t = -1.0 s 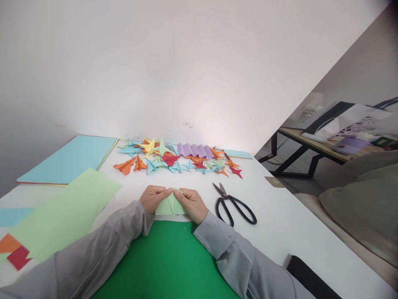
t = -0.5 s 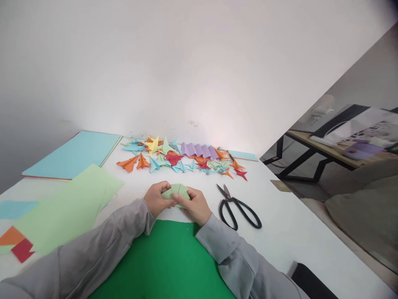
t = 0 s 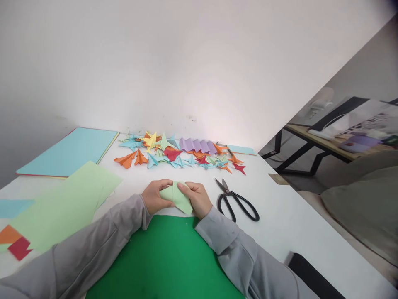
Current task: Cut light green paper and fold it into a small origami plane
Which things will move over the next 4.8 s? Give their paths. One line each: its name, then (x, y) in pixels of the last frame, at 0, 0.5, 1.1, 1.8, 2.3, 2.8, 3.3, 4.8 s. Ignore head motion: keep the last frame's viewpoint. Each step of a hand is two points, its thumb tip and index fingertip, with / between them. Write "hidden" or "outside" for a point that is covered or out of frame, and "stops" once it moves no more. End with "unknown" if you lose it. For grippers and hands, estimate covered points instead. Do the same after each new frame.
folded light green paper: (177, 197) (178, 198) (173, 191) (173, 189) (174, 192) (174, 197) (176, 197) (172, 198)
left hand: (176, 207)/(177, 188) (181, 196)/(177, 195) (173, 181)/(172, 181) (171, 190)/(174, 180) (175, 191)/(173, 185) (175, 190)/(173, 186) (176, 186)/(173, 187) (174, 179)/(173, 182)
right hand: (178, 183)/(182, 197) (180, 181)/(179, 196) (181, 189)/(183, 179) (179, 189)/(177, 184) (178, 189)/(177, 187) (176, 190)/(177, 188) stops

